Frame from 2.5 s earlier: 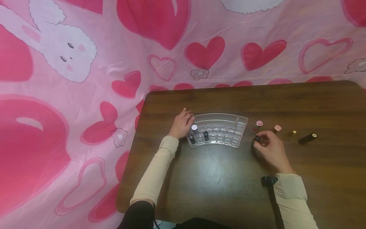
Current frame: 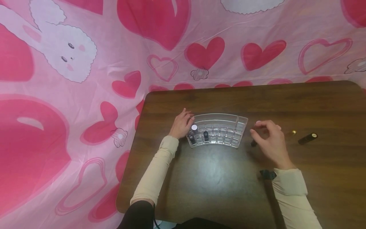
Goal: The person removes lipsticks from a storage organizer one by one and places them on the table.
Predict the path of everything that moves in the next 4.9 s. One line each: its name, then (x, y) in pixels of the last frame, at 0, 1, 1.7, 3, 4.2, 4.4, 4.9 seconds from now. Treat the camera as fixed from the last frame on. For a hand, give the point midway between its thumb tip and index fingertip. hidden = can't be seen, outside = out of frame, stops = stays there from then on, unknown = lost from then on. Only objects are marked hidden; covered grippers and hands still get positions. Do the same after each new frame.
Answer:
black lipstick: (206, 136) (206, 136) (206, 136) (206, 135) (210, 133) (212, 132) (218, 132)
right hand: (255, 130) (210, 136) (205, 136) (206, 136) (210, 133) (212, 133) (218, 132)

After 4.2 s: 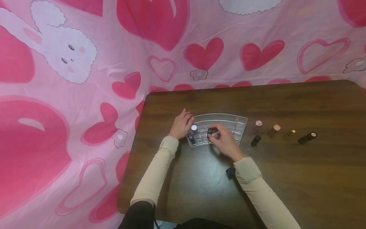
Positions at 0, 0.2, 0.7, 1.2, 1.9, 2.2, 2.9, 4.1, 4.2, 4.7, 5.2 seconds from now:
black lipstick: (210, 133) (212, 132) (218, 132) (223, 132) (233, 130) (239, 129) (256, 128) (274, 132) (275, 132) (278, 136) (278, 138)
right hand: (209, 133) (211, 133) (218, 132) (224, 132) (234, 130) (242, 129) (259, 127) (278, 130) (279, 131) (282, 135) (282, 137)

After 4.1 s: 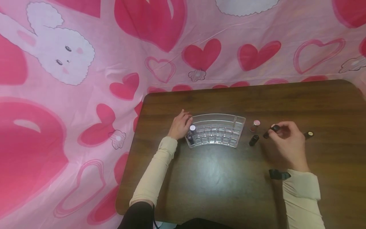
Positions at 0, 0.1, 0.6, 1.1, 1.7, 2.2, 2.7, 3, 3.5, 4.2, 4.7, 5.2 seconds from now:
black lipstick: (272, 131) (273, 132) (276, 135) (275, 137) (275, 139) (274, 141) stops
right hand: (275, 130) (276, 131) (280, 134) (279, 136) (279, 139) (279, 140) (277, 142) stops

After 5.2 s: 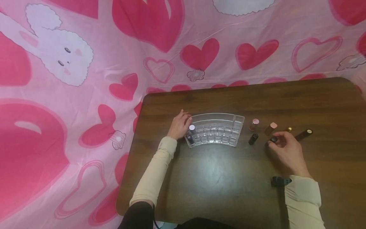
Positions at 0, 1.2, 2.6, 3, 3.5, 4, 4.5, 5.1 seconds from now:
right hand: (275, 140) (266, 130) (208, 133) (198, 131) (194, 129) stops

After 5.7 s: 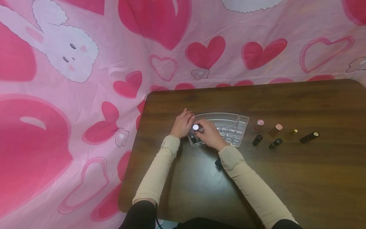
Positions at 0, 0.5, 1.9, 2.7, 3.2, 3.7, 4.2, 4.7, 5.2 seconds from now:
purple lipstick with white top: (196, 128) (196, 128) (196, 127) (196, 126) (197, 126) (198, 126) (200, 125) (202, 125) (206, 125)
right hand: (195, 130) (195, 129) (195, 127) (194, 127) (196, 127) (197, 127) (199, 126) (202, 126) (205, 125)

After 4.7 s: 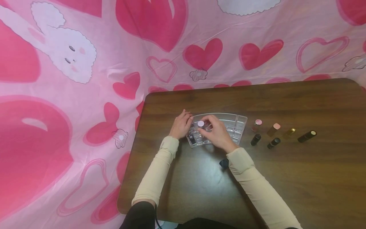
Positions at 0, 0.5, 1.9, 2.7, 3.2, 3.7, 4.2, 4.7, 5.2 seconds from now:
purple lipstick with white top: (201, 125) (205, 125) (221, 121) (231, 121) (239, 120) (244, 120) (249, 120) (258, 121) (268, 122)
right hand: (200, 126) (204, 125) (220, 123) (231, 122) (238, 121) (244, 121) (247, 121) (256, 122) (267, 123)

